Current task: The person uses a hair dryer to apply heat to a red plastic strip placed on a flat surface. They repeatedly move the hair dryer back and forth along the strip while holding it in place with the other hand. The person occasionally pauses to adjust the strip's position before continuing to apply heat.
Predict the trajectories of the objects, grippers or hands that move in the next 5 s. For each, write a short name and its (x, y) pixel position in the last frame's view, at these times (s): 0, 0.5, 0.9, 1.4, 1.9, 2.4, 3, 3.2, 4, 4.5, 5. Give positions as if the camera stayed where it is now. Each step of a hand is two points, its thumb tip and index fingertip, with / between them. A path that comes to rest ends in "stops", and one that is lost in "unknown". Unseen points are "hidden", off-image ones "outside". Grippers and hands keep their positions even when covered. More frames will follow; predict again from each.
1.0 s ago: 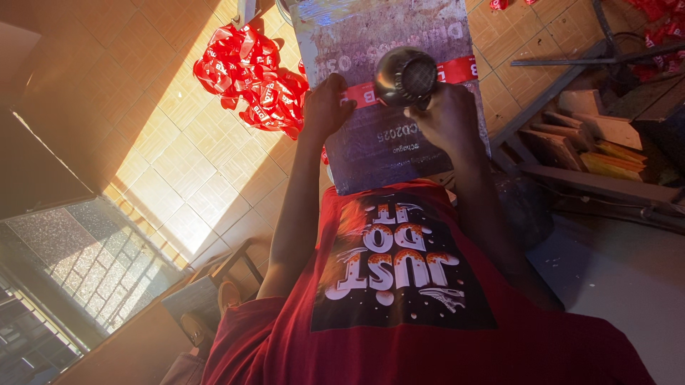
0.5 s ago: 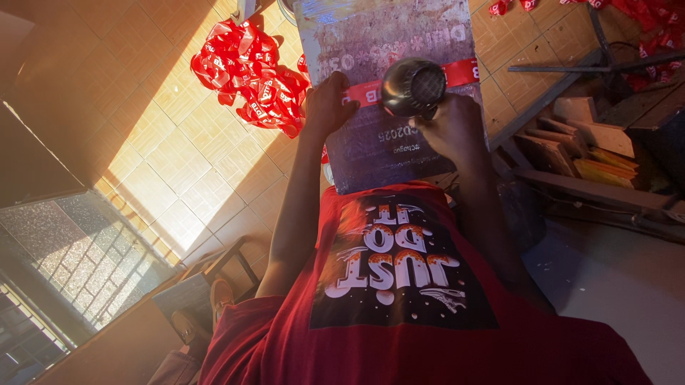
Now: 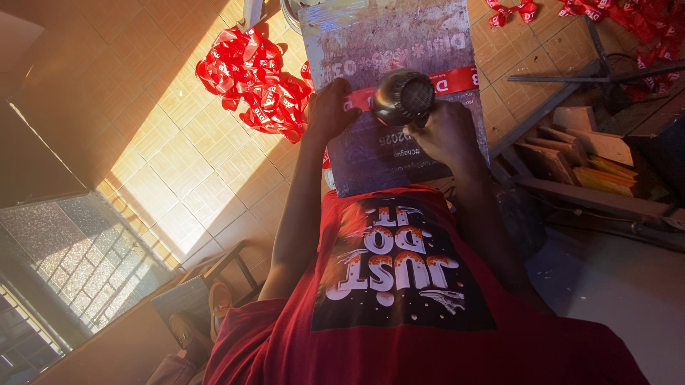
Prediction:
black hair dryer: (405, 97) (428, 85) (404, 91) (436, 80) (436, 76) (415, 78) (419, 84) (405, 89) (421, 89) (427, 91) (444, 84)
red strip with white lettering: (366, 98) (379, 98) (363, 101) (387, 95) (385, 97) (377, 100) (377, 99) (368, 100) (375, 99) (382, 99) (384, 105)
left hand: (358, 113)/(348, 92) (357, 110)/(353, 90) (353, 106)/(353, 89) (370, 102)/(370, 86) (356, 103)/(356, 92) (364, 103)/(360, 91) (362, 101)/(359, 92) (360, 101)/(358, 92) (358, 103)/(353, 93) (368, 103)/(366, 90) (329, 113)/(331, 111)
right hand: (410, 127)/(421, 127) (428, 116)/(440, 116) (407, 120)/(420, 117) (433, 111)/(444, 109) (430, 108)/(444, 103) (419, 111)/(430, 107) (416, 117)/(428, 114) (405, 122)/(417, 121) (419, 124)/(429, 121) (425, 123)/(439, 119) (441, 118)/(453, 115)

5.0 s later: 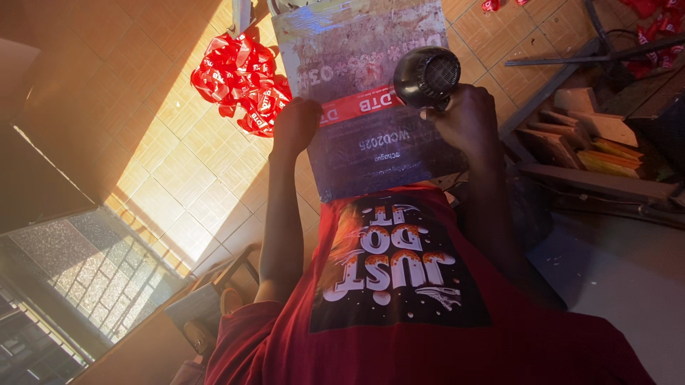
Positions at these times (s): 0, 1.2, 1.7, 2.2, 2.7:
black hair dryer: (427, 78) (386, 90) (404, 90) (381, 80) (391, 87)
red strip with white lettering: (372, 102) (351, 104) (362, 101) (353, 105) (355, 104)
left hand: (318, 115)/(320, 112) (345, 113)/(339, 97) stops
right hand: (427, 112)/(439, 109) (388, 121)/(404, 119) (411, 121)/(421, 118) (389, 113)/(398, 109) (397, 118)/(411, 117)

